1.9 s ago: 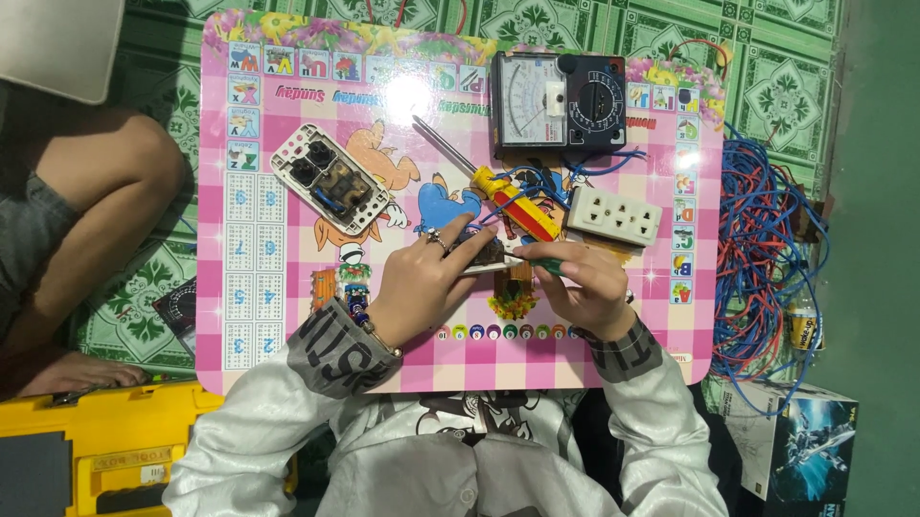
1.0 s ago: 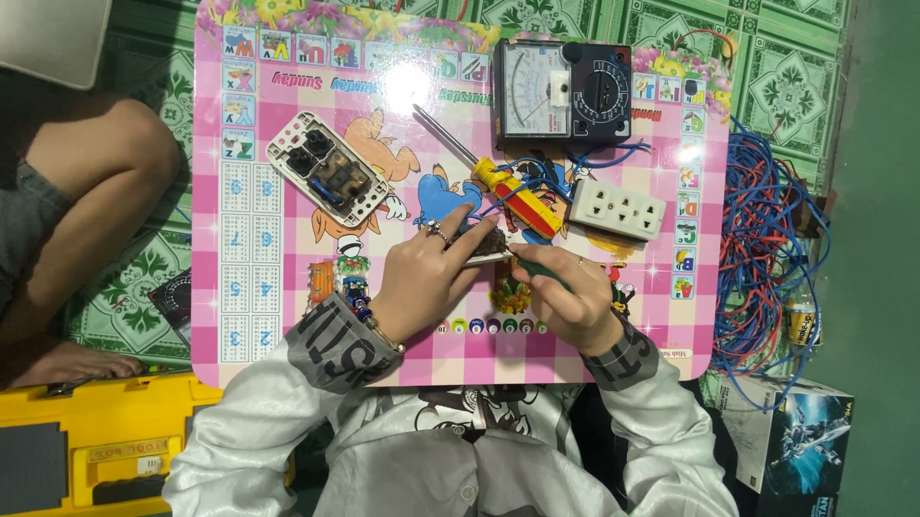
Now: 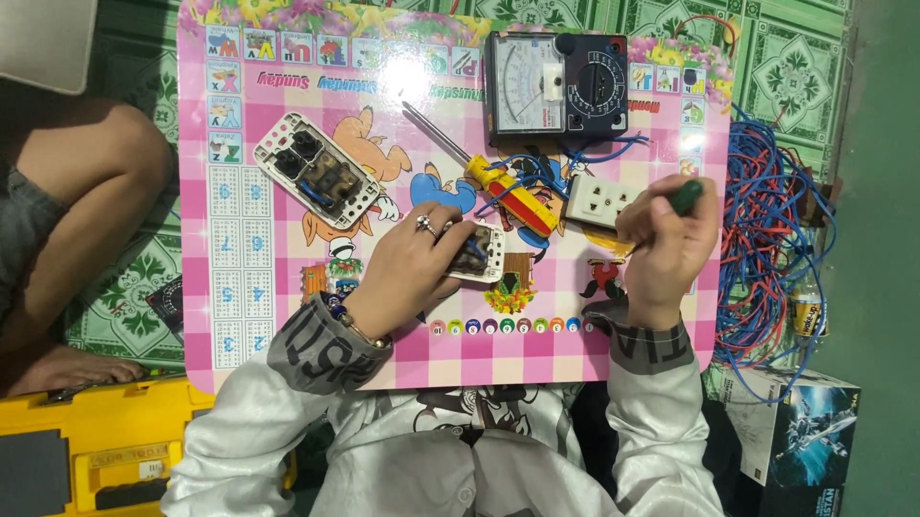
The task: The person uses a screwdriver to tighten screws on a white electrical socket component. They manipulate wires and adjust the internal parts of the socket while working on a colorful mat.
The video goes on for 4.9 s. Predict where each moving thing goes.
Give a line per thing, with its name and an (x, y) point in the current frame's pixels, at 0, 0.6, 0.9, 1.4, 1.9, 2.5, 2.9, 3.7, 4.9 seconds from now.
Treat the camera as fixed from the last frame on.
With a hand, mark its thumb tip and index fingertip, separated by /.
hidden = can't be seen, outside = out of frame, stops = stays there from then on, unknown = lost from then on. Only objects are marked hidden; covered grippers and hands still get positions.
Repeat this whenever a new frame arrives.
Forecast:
green-handled screwdriver: (676, 203) (539, 248) (491, 265) (487, 261) (487, 259) (488, 260) (511, 149) (428, 74) (530, 261)
open white socket with blue wire: (463, 250) (455, 250) (463, 263) (466, 257) (467, 256) (471, 259) (470, 254) (464, 255) (466, 281)
left hand: (460, 268)/(472, 224) (442, 250)/(440, 248) (464, 266)/(464, 262) (475, 261)/(475, 253) (467, 273)/(466, 265) (461, 278)/(454, 275) (463, 276)/(456, 274) (462, 271)/(475, 252) (467, 311)/(483, 245)
right hand: (658, 201)/(657, 188) (523, 251)/(519, 235) (472, 295)/(479, 225) (464, 289)/(482, 226) (466, 289)/(481, 225) (467, 302)/(478, 226) (502, 162)/(490, 144) (417, 77)/(427, 79) (502, 267)/(501, 261)

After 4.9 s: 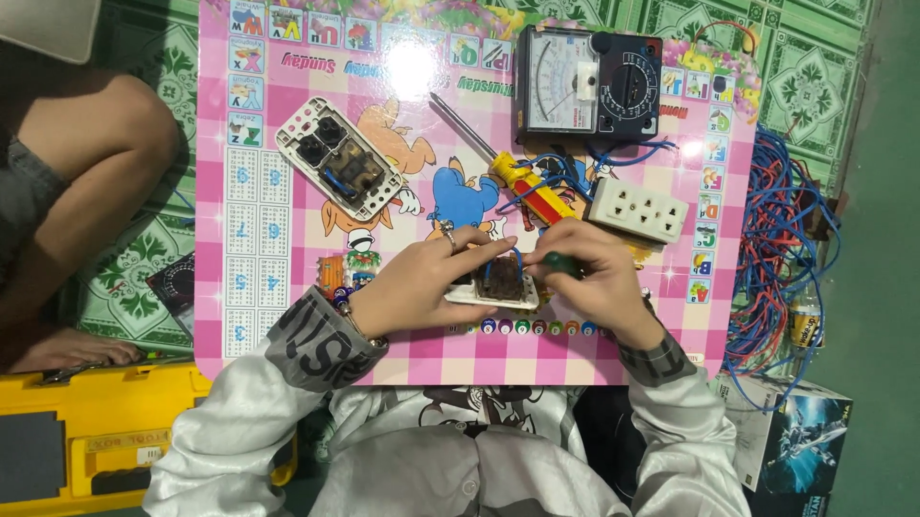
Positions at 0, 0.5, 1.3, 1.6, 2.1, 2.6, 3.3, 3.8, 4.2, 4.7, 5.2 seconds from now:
green-handled screwdriver: (558, 263) (511, 274) (520, 265) (517, 255) (591, 227) (587, 279) (586, 290) (575, 293) (568, 295) stops
left hand: (491, 311)/(512, 244) (497, 298)/(503, 234) (498, 291)/(497, 226) stops
right hand: (528, 267)/(528, 262) (507, 271)/(494, 266) (499, 275)/(492, 264) (493, 274)/(488, 256) (576, 234)/(570, 207) (571, 288)/(580, 270) (576, 297)/(578, 283) (564, 299)/(565, 287) (558, 300)/(557, 290) (551, 302)/(552, 293) (550, 300)/(551, 291)

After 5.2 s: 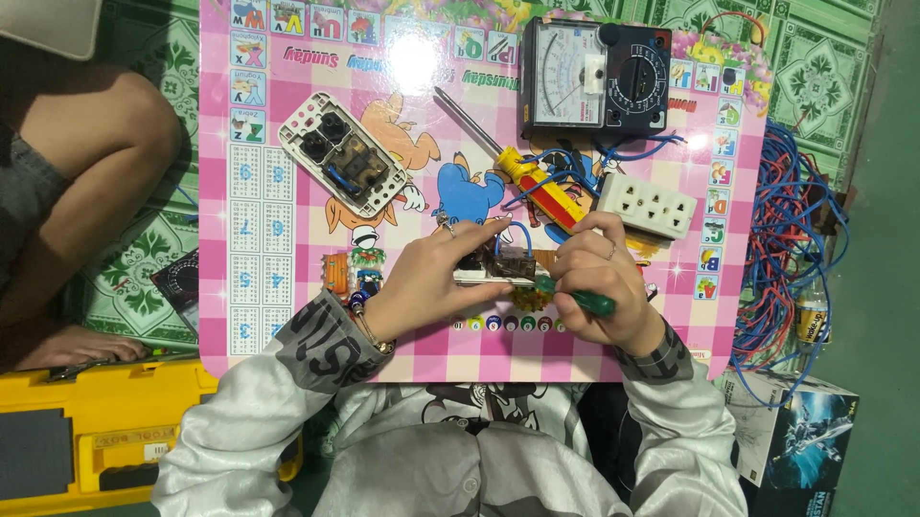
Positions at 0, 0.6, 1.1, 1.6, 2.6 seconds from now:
green-handled screwdriver: (569, 294) (566, 294) (594, 283) (553, 284) (565, 286)
right hand: (557, 297)/(557, 288) (549, 298)/(555, 288) (573, 283)/(580, 274) (533, 286)/(533, 279) (549, 296)/(560, 278)

